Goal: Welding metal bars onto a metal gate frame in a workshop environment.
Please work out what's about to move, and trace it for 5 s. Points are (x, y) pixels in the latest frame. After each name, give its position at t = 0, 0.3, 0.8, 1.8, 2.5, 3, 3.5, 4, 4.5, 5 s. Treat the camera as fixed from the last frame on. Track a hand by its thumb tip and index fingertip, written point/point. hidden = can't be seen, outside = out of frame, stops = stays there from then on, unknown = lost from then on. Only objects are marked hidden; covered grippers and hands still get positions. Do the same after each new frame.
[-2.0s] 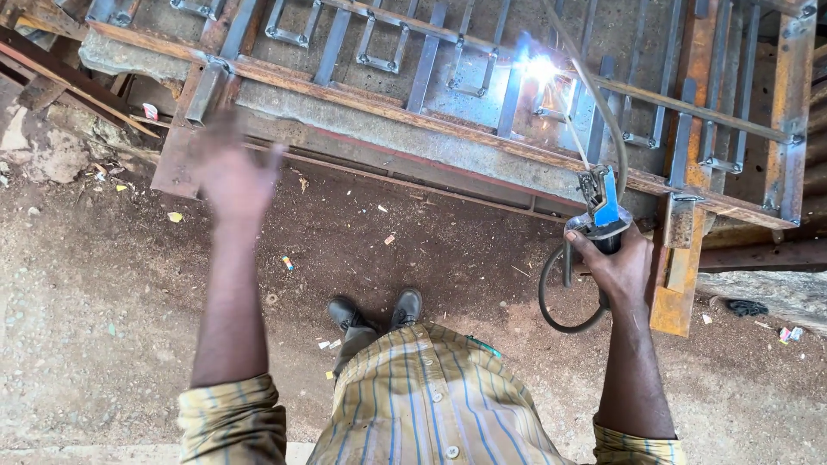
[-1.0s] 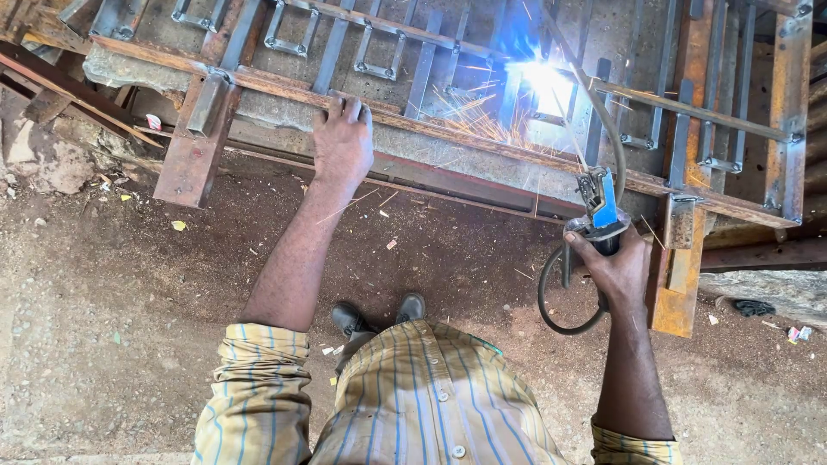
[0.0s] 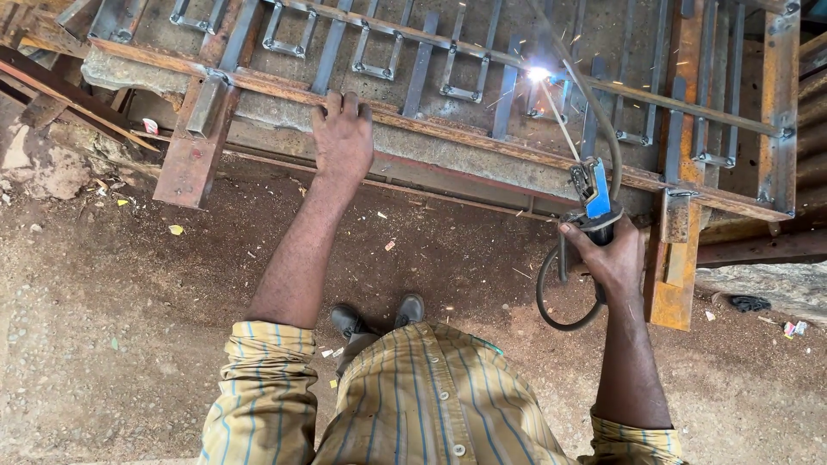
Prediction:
blue and black welding electrode holder with cable: (594, 214) (604, 223) (611, 220) (611, 218) (610, 218) (625, 245) (640, 244) stops
left hand: (356, 139)/(354, 120) (356, 133)/(356, 109) (354, 138)/(352, 110) (356, 141)/(355, 109) (351, 142)/(352, 120) (344, 142)/(356, 88) (373, 143)/(366, 96) (409, 195)/(409, 175) (403, 193)/(407, 176) (409, 203)/(404, 180)
right hand: (564, 231)/(591, 226) (573, 237)/(602, 229) (578, 232)/(606, 231) (578, 230)/(604, 227) (575, 228)/(606, 228) (598, 249)/(616, 240) (612, 247)/(627, 249) stops

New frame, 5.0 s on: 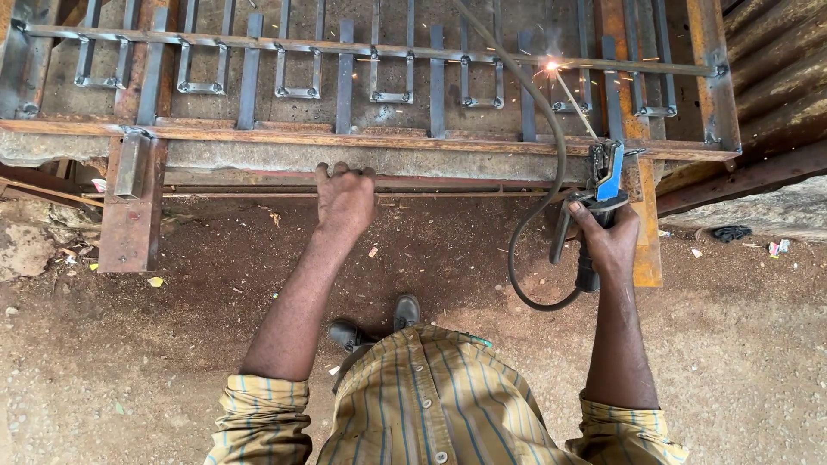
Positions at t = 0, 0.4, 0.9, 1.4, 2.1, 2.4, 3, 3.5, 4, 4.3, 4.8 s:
blue and black welding electrode holder with cable: (601, 200) (600, 201) (601, 199) (605, 203) (605, 204) (606, 205) (604, 204) (605, 204) (607, 203) (608, 203) (664, 196)
left hand: (370, 207)/(361, 186) (367, 212)/(363, 185) (362, 200)/(364, 190) (356, 201)/(361, 189) (368, 209)/(358, 195) (365, 206)/(357, 196) (364, 206)/(356, 200) (363, 204)/(357, 202) (366, 204)/(357, 198) stops
right hand: (573, 207)/(590, 205) (575, 208)/(589, 206) (573, 207)/(587, 209) (576, 209)/(594, 206) (577, 208)/(595, 212) (577, 208)/(595, 210) (574, 209)/(592, 211) (576, 207)/(593, 210) (578, 206)/(594, 211) (578, 205)/(595, 208) (652, 187)/(666, 200)

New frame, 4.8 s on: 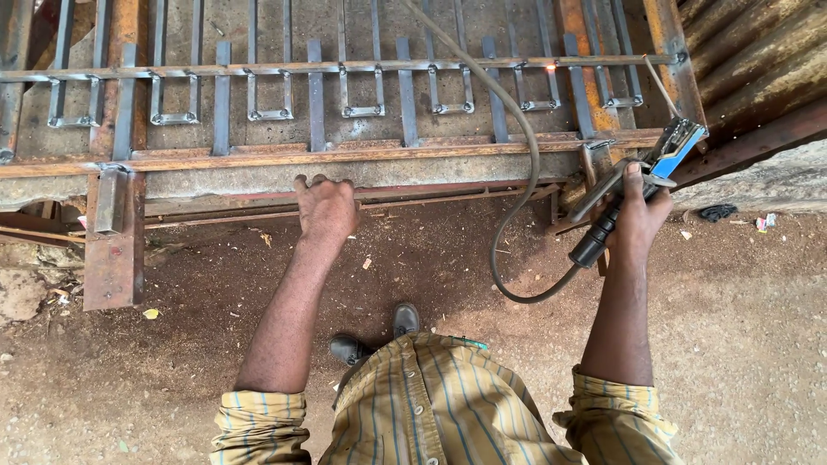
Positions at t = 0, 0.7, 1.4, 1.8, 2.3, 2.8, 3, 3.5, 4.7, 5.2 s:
blue and black welding electrode holder with cable: (646, 176) (647, 166) (649, 160) (652, 161) (655, 159) (629, 171) (619, 170) (622, 160) stops
left hand: (357, 215)/(339, 210) (341, 208)/(338, 208) stops
right hand: (633, 168)/(648, 179) (636, 160)/(645, 172) (635, 152)/(643, 168) (641, 151)/(650, 170) (642, 149)/(643, 166) (609, 168)/(612, 178) (599, 166)/(610, 176) (598, 156)/(609, 167) (600, 153)/(609, 165) (601, 150)/(612, 163)

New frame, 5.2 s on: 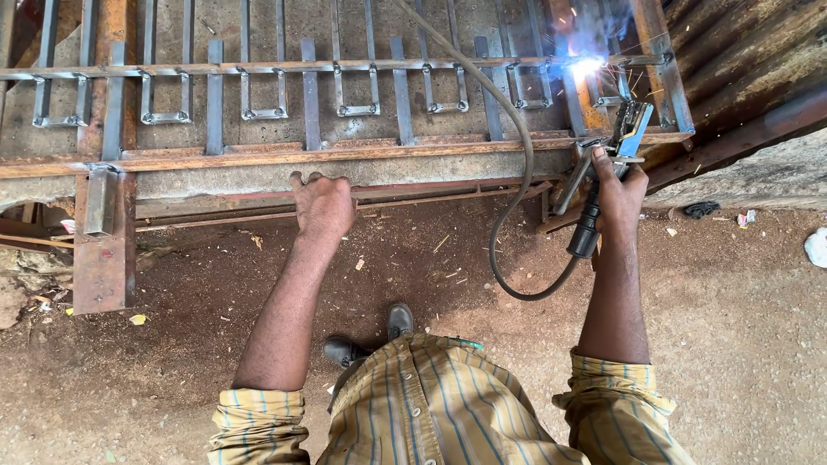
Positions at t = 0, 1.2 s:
blue and black welding electrode holder with cable: (620, 156) (673, 199)
right hand: (597, 152)/(607, 165) (709, 203)/(667, 177)

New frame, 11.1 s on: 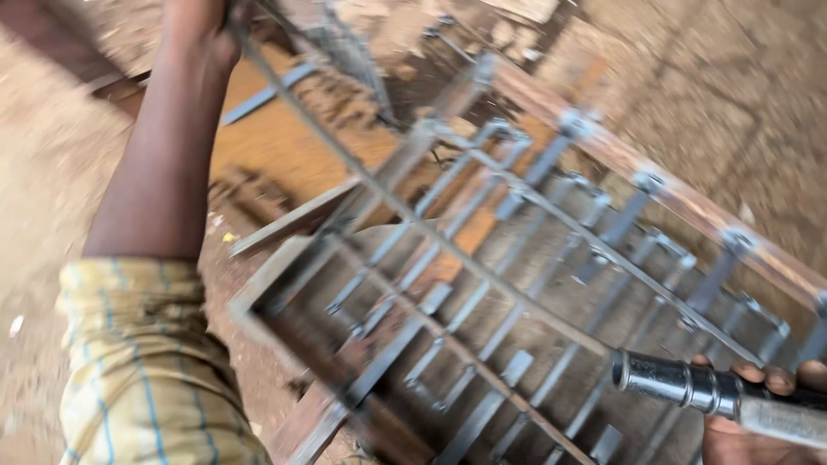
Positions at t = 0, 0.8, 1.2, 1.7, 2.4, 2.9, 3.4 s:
blue and black welding electrode holder with cable: (756, 404) (112, 182) (96, 145) (169, 189) (188, 188) stops
left hand: outside (110, 353)/(127, 340) outside unknown
right hand: (824, 419)/(804, 397) (142, 188)/(163, 145) (135, 179)/(151, 124) (174, 198)/(206, 169) (80, 244)/(117, 198) outside outside

